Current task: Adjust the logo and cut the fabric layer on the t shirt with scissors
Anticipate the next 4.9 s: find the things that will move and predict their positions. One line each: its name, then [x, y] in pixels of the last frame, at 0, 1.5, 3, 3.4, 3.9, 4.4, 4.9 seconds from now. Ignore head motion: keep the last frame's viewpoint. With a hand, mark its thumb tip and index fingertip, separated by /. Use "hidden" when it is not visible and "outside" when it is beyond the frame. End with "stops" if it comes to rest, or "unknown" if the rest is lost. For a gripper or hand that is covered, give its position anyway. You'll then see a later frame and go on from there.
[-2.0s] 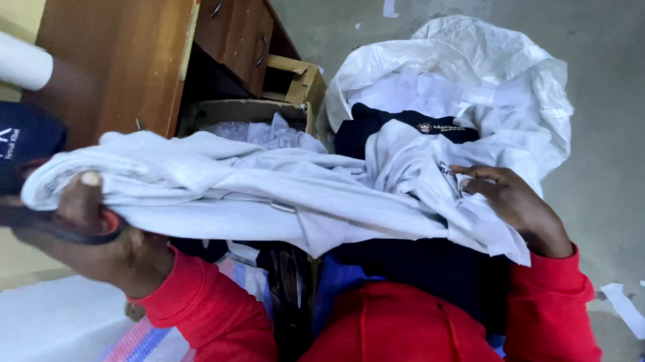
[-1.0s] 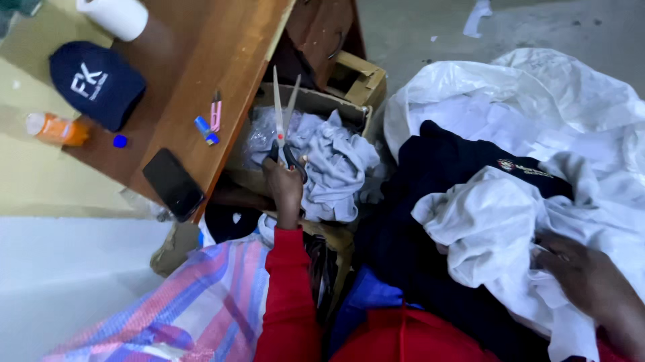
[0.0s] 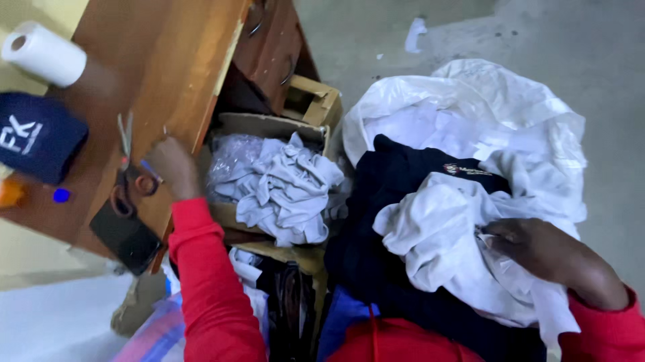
pink thread snips: [165, 135] hidden [444, 278] [445, 280] [443, 281] [445, 283] [440, 285]
light grey t-shirt with school logo: [448, 231] [429, 240] [427, 223] stops
left hand: [164, 137]/[171, 149] [364, 192]/[342, 164] [444, 290]/[449, 273] stops
right hand: [491, 244]/[483, 231] [484, 239]/[483, 252] [465, 250]/[469, 245] [464, 250]/[471, 251] [464, 250]/[472, 252] [464, 251]/[472, 256] [460, 245]/[472, 256]

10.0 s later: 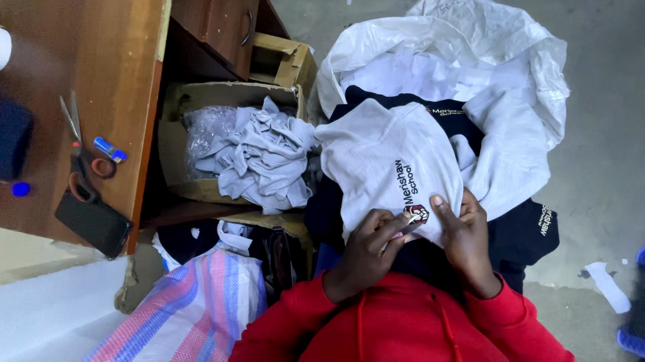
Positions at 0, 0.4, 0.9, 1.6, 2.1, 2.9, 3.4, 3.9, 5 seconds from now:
pink thread snips: [405, 231] [406, 232] [405, 233] [397, 233] [395, 232] [390, 218] [399, 226] [373, 217] hidden
light grey t-shirt with school logo: [393, 171] [393, 171] [392, 171] [391, 170] [392, 171] [392, 170] [391, 170] [388, 169] [382, 180]
left hand: [408, 235]/[410, 216] [411, 237]/[413, 216] [410, 236]/[411, 216] [404, 234]/[406, 214] [405, 233]/[407, 214] [400, 222]/[400, 206] [405, 226]/[406, 212] [403, 223]/[392, 193] [405, 236]/[421, 229]
right hand: [437, 192]/[442, 198] [434, 190]/[439, 197] [433, 192]/[439, 200] [435, 190]/[439, 196] [436, 193]/[438, 196] [434, 192]/[436, 197] [438, 197]/[438, 196] [414, 213]/[413, 200] [397, 167]/[405, 162]

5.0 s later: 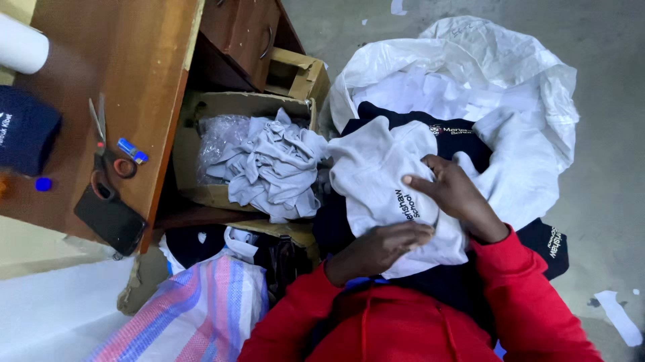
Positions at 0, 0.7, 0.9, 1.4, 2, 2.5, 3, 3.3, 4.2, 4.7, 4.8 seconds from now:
pink thread snips: hidden [428, 228] [430, 228] [431, 228] [430, 229] [423, 223] [425, 217] [347, 206] [369, 220] [383, 230] [405, 249]
light grey t-shirt with school logo: [395, 191] [429, 185] [430, 184] [431, 184] [429, 185] [429, 184] [428, 184] [426, 189] [426, 186] [438, 174] [449, 174]
left hand: [417, 247]/[433, 241] [432, 235]/[432, 206] [435, 235]/[431, 204] [434, 234]/[433, 205] [432, 235]/[433, 207] [427, 227]/[429, 206] [428, 224]/[430, 203] [363, 206]/[364, 212] [366, 214]/[361, 211] [395, 210]/[416, 210] [428, 247]/[438, 258]
right hand: [411, 180]/[418, 175] [467, 206]/[480, 195] [466, 206]/[479, 194] [465, 203]/[474, 195] [460, 206]/[471, 200] [461, 205]/[470, 198] [459, 209]/[466, 201] [517, 196]/[539, 186] [405, 257]/[429, 200] [458, 233]/[463, 203] [462, 231]/[469, 201]

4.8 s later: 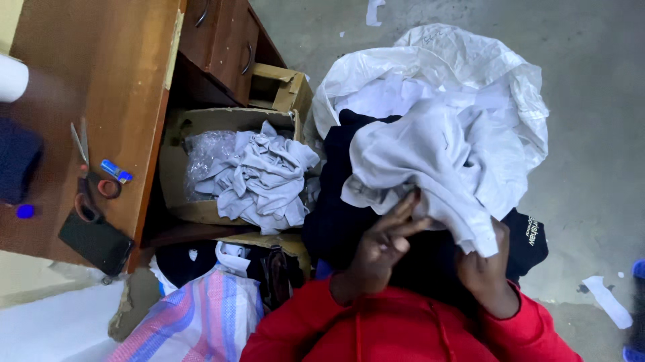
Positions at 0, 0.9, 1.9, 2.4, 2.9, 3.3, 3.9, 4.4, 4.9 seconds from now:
pink thread snips: [384, 244] hidden [336, 189] [339, 195] [354, 170] [376, 166] [383, 206] [379, 220] [374, 237]
light grey t-shirt with school logo: [423, 171] [431, 197] [433, 214] [441, 202] [432, 204] [429, 205] [423, 187] [418, 185] [418, 174]
white embroidery backing sheet: hidden [489, 146] [413, 181] [405, 174] [411, 180] [413, 197] [434, 147] [452, 138] [442, 141]
left hand: [405, 240]/[416, 250] [379, 155]/[387, 142] [370, 194]/[359, 188] [362, 184]/[341, 160] [394, 182]/[380, 137] [413, 166]/[408, 150] [399, 197]/[399, 179] [391, 245]/[405, 233] [176, 184]/[179, 177]
right hand: [442, 225]/[446, 196] [444, 188]/[442, 173] [456, 188]/[463, 170] [386, 268]/[411, 218] [425, 216]/[426, 231] [403, 244]/[398, 246] [422, 185]/[420, 196] [454, 163]/[448, 156] [453, 163]/[445, 164]

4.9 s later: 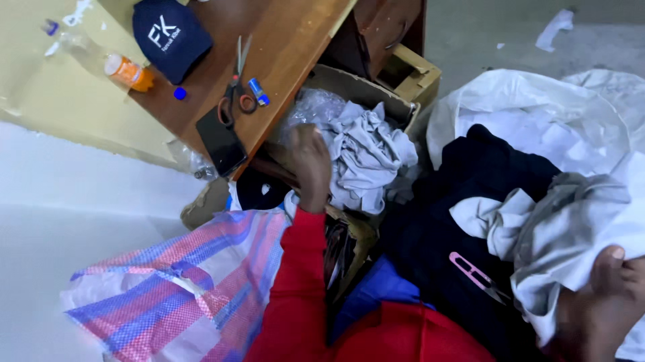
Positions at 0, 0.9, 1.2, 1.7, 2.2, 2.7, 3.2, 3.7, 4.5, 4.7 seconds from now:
large scissors with black and red handles: [236, 82] [240, 64] [446, 206] [457, 306] [479, 303] [483, 299] [510, 274] [526, 266] [532, 239] [493, 237]
light grey t-shirt with school logo: [559, 236] [550, 237] [554, 234] [568, 238] [568, 240] [564, 237] [546, 235] [540, 229] [529, 234] [560, 243]
white embroidery backing sheet: [617, 216] [628, 210] [642, 204] outside outside outside outside [642, 243] [600, 249] [579, 256]
left hand: [314, 132]/[317, 126] [255, 103]/[254, 102] [438, 274]/[435, 261] [411, 335]/[423, 326] [441, 345]/[441, 337] [452, 334]/[451, 323] [477, 320]/[479, 303] [500, 311]/[496, 291] [512, 288]/[491, 278] [440, 256]/[438, 236]
right hand: [619, 247]/[604, 242] [603, 247]/[587, 259] [619, 241]/[601, 244] [643, 231]/[631, 259] [639, 240]/[622, 260] outside/[628, 256] [582, 269]/[569, 276] [575, 275]/[564, 287] [556, 275]/[552, 277] [612, 263]/[604, 262]

